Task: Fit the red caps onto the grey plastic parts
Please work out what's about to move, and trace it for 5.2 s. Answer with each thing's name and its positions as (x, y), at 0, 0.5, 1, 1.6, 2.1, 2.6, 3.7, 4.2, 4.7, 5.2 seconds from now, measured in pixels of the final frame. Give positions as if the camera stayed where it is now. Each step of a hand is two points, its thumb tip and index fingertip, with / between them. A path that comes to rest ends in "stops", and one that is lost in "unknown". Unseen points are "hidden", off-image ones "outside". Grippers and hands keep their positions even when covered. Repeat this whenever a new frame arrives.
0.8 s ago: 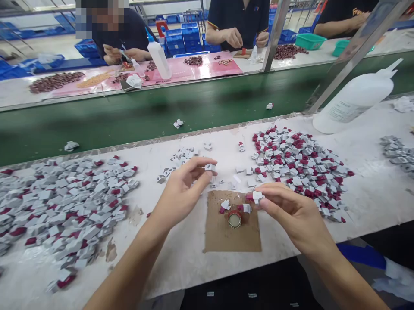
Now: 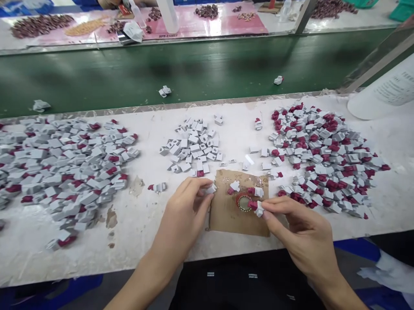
grey plastic part with red tip: (257, 208) (252, 209) (274, 192) (256, 191) (215, 95) (222, 88) (190, 89) stops
small grey plastic block: (211, 189) (220, 191) (254, 187) (246, 189) hidden hidden (185, 91) stops
grey plastic part with red tip: (278, 80) (278, 80) (278, 80) (278, 80) (224, 81) (243, 78) (290, 197) (262, 213) (254, 213) (269, 204)
small grey plastic block: (219, 120) (219, 120) (219, 120) (219, 120) (219, 120) (219, 120) (229, 139) (213, 185) (210, 193) (225, 191)
left hand: (206, 193)/(213, 186) (223, 195)/(225, 190) (263, 191)/(265, 182) (257, 193)/(260, 189) (213, 103)/(213, 97) (219, 95)/(222, 88) (232, 137)/(232, 130) (215, 183)/(213, 190) (208, 197)/(216, 192) (233, 196)/(229, 188)
right hand: (263, 210)/(259, 210) (262, 211)/(258, 212) (279, 185)/(281, 185) (262, 190)/(263, 191) (229, 86)/(220, 74) (240, 82)/(238, 76) (292, 201)/(286, 189) (266, 213)/(264, 210) (261, 213)/(257, 211) (274, 202)/(274, 200)

